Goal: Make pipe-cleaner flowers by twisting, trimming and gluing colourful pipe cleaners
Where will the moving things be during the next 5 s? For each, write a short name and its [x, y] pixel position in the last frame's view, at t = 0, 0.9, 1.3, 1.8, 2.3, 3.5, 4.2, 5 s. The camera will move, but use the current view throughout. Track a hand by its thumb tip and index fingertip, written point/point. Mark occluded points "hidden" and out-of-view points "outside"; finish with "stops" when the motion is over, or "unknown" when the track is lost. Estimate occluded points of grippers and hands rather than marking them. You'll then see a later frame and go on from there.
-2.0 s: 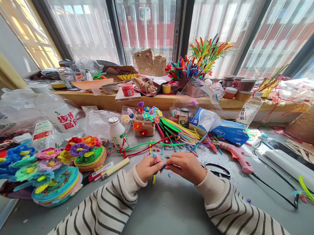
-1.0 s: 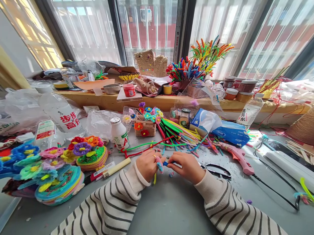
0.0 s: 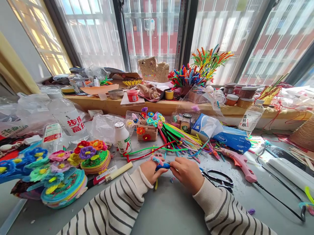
blue pipe cleaner bundle: [165, 166] [167, 172] [165, 172] [160, 177] [159, 176] [165, 167] [163, 174] [168, 161]
left hand: [167, 170]/[165, 166] [164, 172]/[164, 174] [163, 169]/[157, 179] [161, 175]/[152, 180] [162, 174]/[155, 183] [163, 168]/[160, 177] [162, 173]/[151, 183] [160, 163]/[164, 158]
right hand: [172, 167]/[172, 169] [169, 174]/[169, 175] [168, 172]/[171, 176] [167, 180]/[166, 181] [167, 177]/[165, 177] [169, 169]/[169, 169] [170, 175]/[168, 174] [176, 161]/[176, 165]

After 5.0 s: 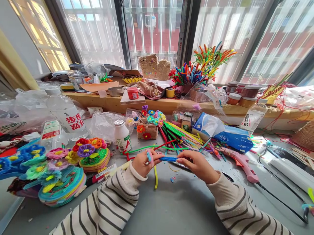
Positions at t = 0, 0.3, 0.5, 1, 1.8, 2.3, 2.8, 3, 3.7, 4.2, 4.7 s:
blue pipe cleaner bundle: [169, 159] [169, 160] [169, 161] [169, 167] [170, 167] [170, 165] [171, 159] [164, 148] [164, 144] [162, 144] [160, 141]
black-handled scissors: [191, 171] [191, 171] [191, 171] [191, 171] [191, 171] [191, 171] [191, 171] [191, 171] [203, 172] [208, 187] [204, 195]
left hand: [160, 161]/[164, 156] [160, 159]/[164, 153] [162, 163]/[165, 156] [168, 171]/[170, 170] [172, 173]/[168, 183] [166, 163]/[166, 163] [164, 161]/[163, 161] [159, 154]/[156, 154] [157, 152]/[155, 151] [156, 151]/[153, 151] [154, 149]/[150, 150]
right hand: [177, 160]/[177, 164] [178, 161]/[178, 162] [178, 161]/[179, 162] [174, 166]/[176, 168] [174, 163]/[173, 166] [177, 165]/[178, 171] [182, 157]/[181, 157] [198, 149]/[196, 148] [228, 187]/[217, 182] [228, 207]/[230, 211] outside/[209, 205]

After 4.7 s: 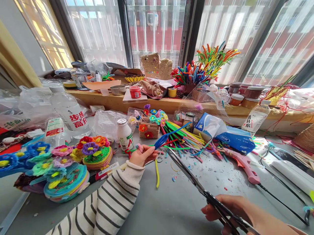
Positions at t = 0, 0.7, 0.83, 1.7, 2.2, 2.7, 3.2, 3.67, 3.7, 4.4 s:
blue pipe cleaner bundle: [162, 140] [166, 143] [168, 145] [170, 150] [169, 147] [170, 149] [173, 150] stops
black-handled scissors: [206, 195] [189, 188] [185, 184] [179, 184] [178, 183] [177, 182] [177, 186] [178, 188] [178, 188] [178, 184]
left hand: [156, 148]/[152, 149] [160, 151]/[155, 152] [161, 153]/[156, 154] [161, 156]/[156, 157] [160, 154]/[158, 157] [159, 154]/[158, 164] [161, 157]/[162, 163] [161, 157]/[162, 165] [161, 157]/[162, 164] [163, 157]/[160, 167]
right hand: outside/[211, 205] [212, 228]/[192, 200] [205, 222]/[188, 199] [203, 222]/[184, 209] [183, 205]/[183, 205] [189, 203]/[181, 205] [185, 215]/[180, 212] [184, 220]/[184, 215] [183, 220]/[184, 215] [185, 210]/[183, 209]

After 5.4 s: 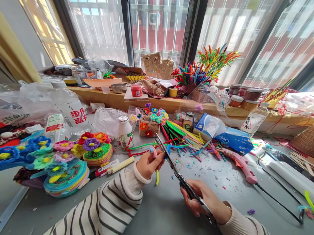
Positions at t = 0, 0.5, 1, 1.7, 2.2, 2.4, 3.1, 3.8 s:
blue pipe cleaner bundle: [167, 151] [166, 155] [164, 155] [155, 156] [154, 158] [154, 158] [165, 156] [166, 152]
black-handled scissors: [181, 179] [180, 179] [179, 177] [189, 169] [196, 177] [195, 178] [194, 177] [194, 175]
left hand: [166, 154]/[162, 163] [166, 154]/[162, 163] [163, 152]/[157, 162] [155, 144]/[154, 149] [156, 147]/[155, 144] [158, 149]/[155, 147] [163, 159]/[161, 157] [163, 156]/[160, 158]
right hand: [190, 205]/[189, 201] [189, 203]/[185, 202] [183, 201]/[186, 201] [190, 186]/[196, 189] [205, 196]/[205, 186] [207, 193]/[207, 188] [166, 164]/[162, 157] [179, 151]/[177, 151]

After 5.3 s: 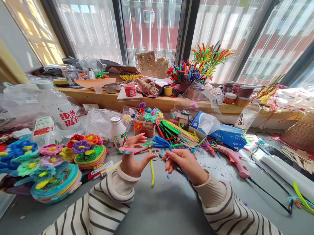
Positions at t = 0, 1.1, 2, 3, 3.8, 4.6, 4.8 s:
blue pipe cleaner bundle: [163, 144] [160, 161] [161, 163] [169, 154] [166, 159] [165, 165] [165, 164]
left hand: [154, 155]/[146, 136] [164, 161]/[163, 160] [164, 160]/[161, 166] [159, 156]/[156, 157] [161, 157]/[158, 157] [163, 165]/[162, 164] [163, 162]/[160, 157]
right hand: [168, 152]/[163, 162] [168, 151]/[169, 156] [160, 166]/[162, 169] [170, 152]/[173, 157] [167, 158]/[171, 163] [165, 163]/[170, 166] [166, 160]/[172, 165]

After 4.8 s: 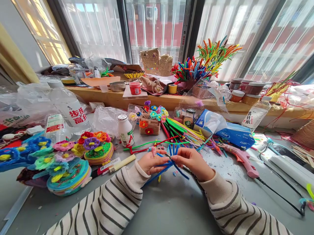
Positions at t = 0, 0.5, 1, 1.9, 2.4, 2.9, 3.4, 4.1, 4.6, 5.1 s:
blue pipe cleaner bundle: [172, 161] [172, 163] [173, 162] [175, 162] [169, 155] [166, 155] [168, 158] [172, 164] [171, 156] [170, 159]
left hand: [169, 160]/[166, 154] [173, 167]/[169, 158] [174, 163]/[171, 154] [177, 164]/[172, 157] [170, 155]/[163, 150] [166, 152]/[159, 149] [170, 156]/[168, 156] [173, 163]/[168, 155] [169, 155]/[162, 151] [171, 161]/[166, 152]
right hand: [173, 158]/[178, 163] [172, 155]/[176, 161] [175, 153]/[180, 157] [176, 155]/[175, 157] [175, 150]/[174, 151] [168, 160]/[170, 166] [174, 152]/[172, 156] [173, 158]/[176, 161] [174, 151]/[177, 155] [173, 155]/[175, 154]

